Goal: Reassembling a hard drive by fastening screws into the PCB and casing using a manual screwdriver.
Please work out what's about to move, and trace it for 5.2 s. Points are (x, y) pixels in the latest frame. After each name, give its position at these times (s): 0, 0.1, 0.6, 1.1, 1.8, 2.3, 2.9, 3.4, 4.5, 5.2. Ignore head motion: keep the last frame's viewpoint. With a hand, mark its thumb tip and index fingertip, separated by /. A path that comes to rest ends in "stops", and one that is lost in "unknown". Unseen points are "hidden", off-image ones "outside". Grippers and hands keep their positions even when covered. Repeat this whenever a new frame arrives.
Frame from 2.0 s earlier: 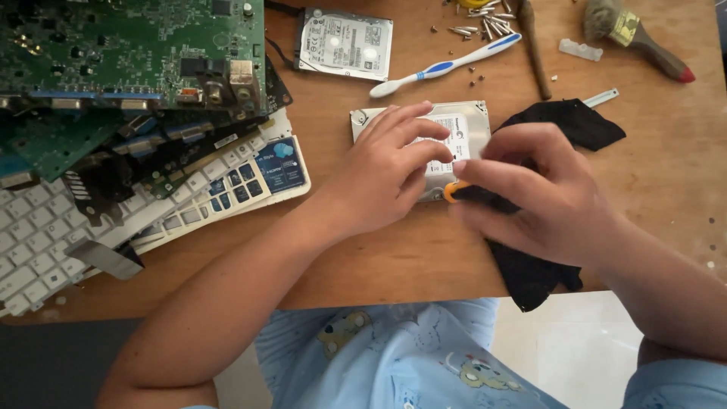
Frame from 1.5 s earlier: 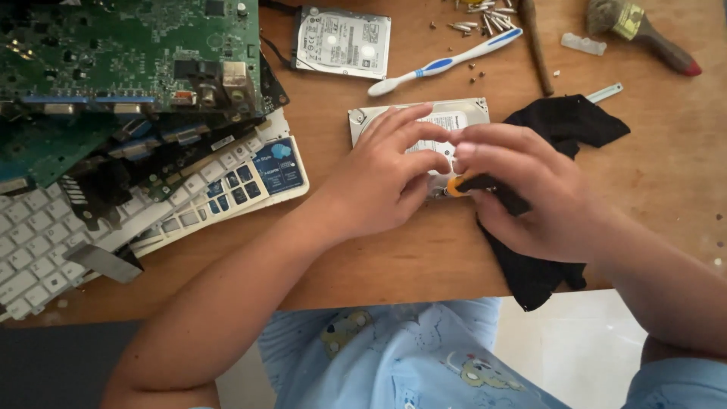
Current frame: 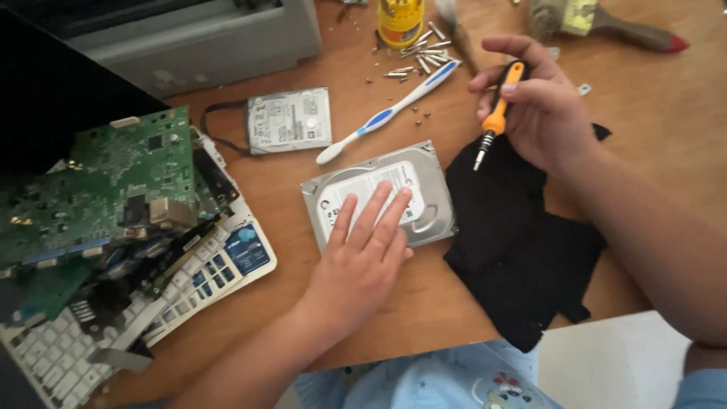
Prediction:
orange and black screwdriver: (500, 111) (498, 115) (497, 120) (494, 124) (492, 126) (495, 126) (492, 128) (491, 126) (519, 121) (494, 121)
left hand: (413, 242)/(397, 239) (421, 252)/(389, 249) (396, 242)/(393, 256) (415, 252)/(383, 255) (408, 243)/(385, 257) (391, 236)/(389, 244) (395, 236)/(381, 256) (402, 254)/(371, 259) (434, 104)/(431, 113) (353, 256)/(341, 164)
right hand: (506, 95)/(489, 47) (506, 98)/(487, 49) (506, 104)/(502, 77) (502, 106)/(496, 85) (502, 105)/(482, 98) (506, 106)/(492, 99) (500, 107)/(486, 99) (497, 110)/(481, 57) (507, 95)/(494, 54) (482, 83)/(487, 58)

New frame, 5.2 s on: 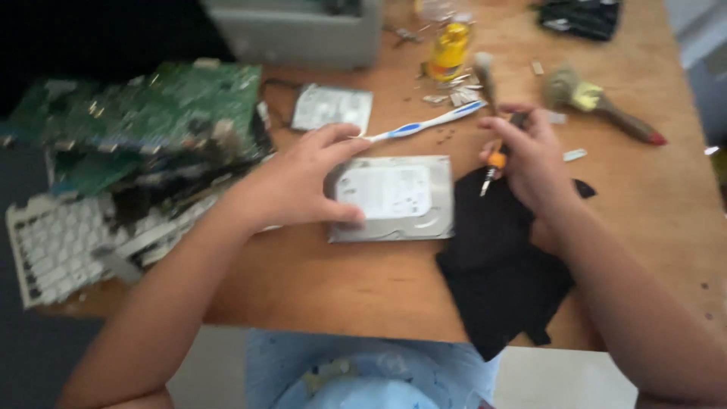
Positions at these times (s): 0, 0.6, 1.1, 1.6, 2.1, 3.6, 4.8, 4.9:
orange and black screwdriver: (500, 155) (367, 107) (349, 114) (350, 118) (348, 118) (357, 135) (358, 130) (361, 128)
left hand: (358, 223)/(370, 146) (342, 247)/(340, 131) (346, 244)/(334, 122) (345, 243)/(329, 125) (342, 200)/(333, 117) (357, 162)/(361, 131) (348, 152)/(351, 134) (356, 144)/(344, 143)
right hand: (497, 120)/(506, 104) (362, 116)/(372, 53) (350, 129)/(358, 85) (349, 138)/(355, 96) (351, 133)/(354, 88) (335, 146)/(332, 83) (336, 139)/(335, 87) (334, 140)/(339, 83)

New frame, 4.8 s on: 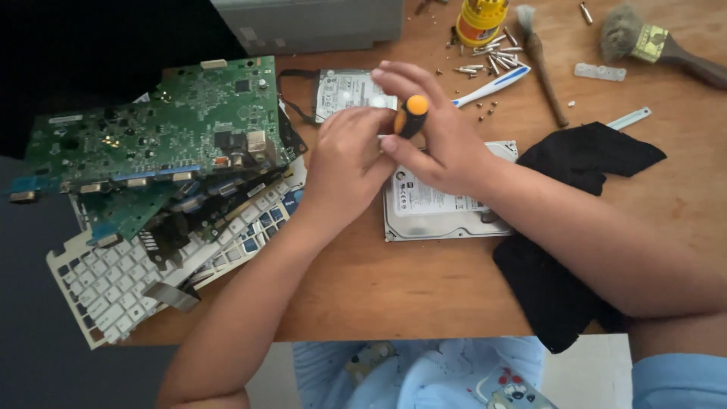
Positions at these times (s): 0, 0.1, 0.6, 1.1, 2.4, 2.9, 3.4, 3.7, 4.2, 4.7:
orange and black screwdriver: (408, 120) (412, 118) (405, 120) (399, 116) (404, 122) (400, 121) (501, 42) (552, 0) (548, 2) (533, 4)
left hand: (397, 146)/(398, 125) (409, 138)/(391, 136) (404, 143)/(387, 135) (401, 141)/(384, 134) (396, 144)/(392, 130) (399, 148)/(396, 120) (388, 161)/(397, 157) (389, 152)/(392, 155) (481, 96)/(494, 87) (440, 109)/(455, 81)
right hand: (386, 136)/(377, 76) (385, 137)/(382, 70) (382, 143)/(378, 70) (381, 143)/(375, 77) (382, 139)/(369, 93) (386, 138)/(373, 96) (529, 19)/(491, 35) outside outside outside

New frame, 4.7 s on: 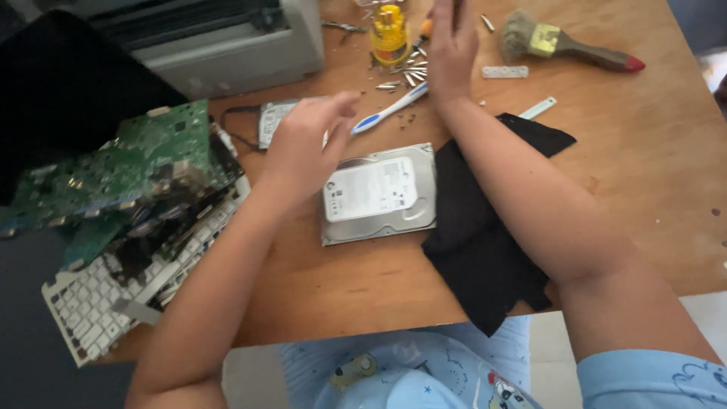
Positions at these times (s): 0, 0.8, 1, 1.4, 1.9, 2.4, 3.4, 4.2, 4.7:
orange and black screwdriver: (428, 26) (348, 197) (344, 214) (343, 223) (345, 228) (314, 227) (300, 234) (280, 226) (298, 225)
left hand: (348, 124)/(357, 99) (320, 225)/(331, 163) (328, 233)/(331, 162) (330, 240)/(331, 164) (327, 241)/(331, 164) (293, 244)/(310, 215) (298, 251)/(287, 221) (273, 237)/(269, 222) (310, 202)/(318, 192)
right hand: outside/(434, 13) (336, 212)/(342, 200) (332, 225)/(343, 210) (332, 238)/(334, 222) (332, 244)/(333, 228) (319, 239)/(317, 220) (313, 245)/(312, 229) (300, 243)/(295, 224) (310, 240)/(276, 193)

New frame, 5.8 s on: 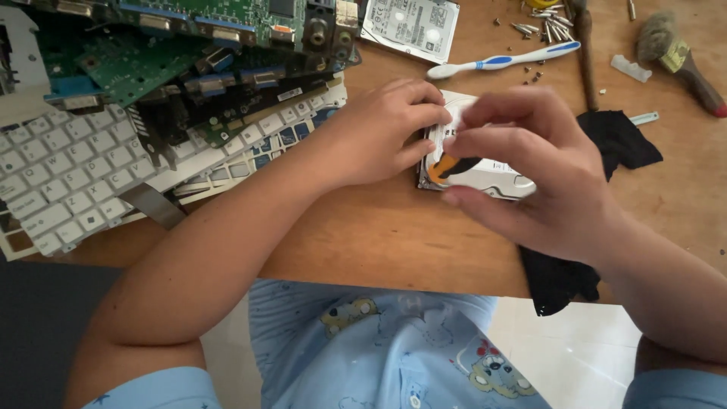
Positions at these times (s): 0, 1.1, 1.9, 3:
orange and black screwdriver: (452, 166) (465, 177) (475, 179) (616, 63)
left hand: (432, 145)/(448, 124) (430, 181)/(453, 129) (429, 182)/(459, 133) (436, 184)/(446, 186)
right hand: (447, 187)/(452, 148) (472, 190)/(457, 157) (464, 184)/(464, 160) (669, 36)/(652, 42)

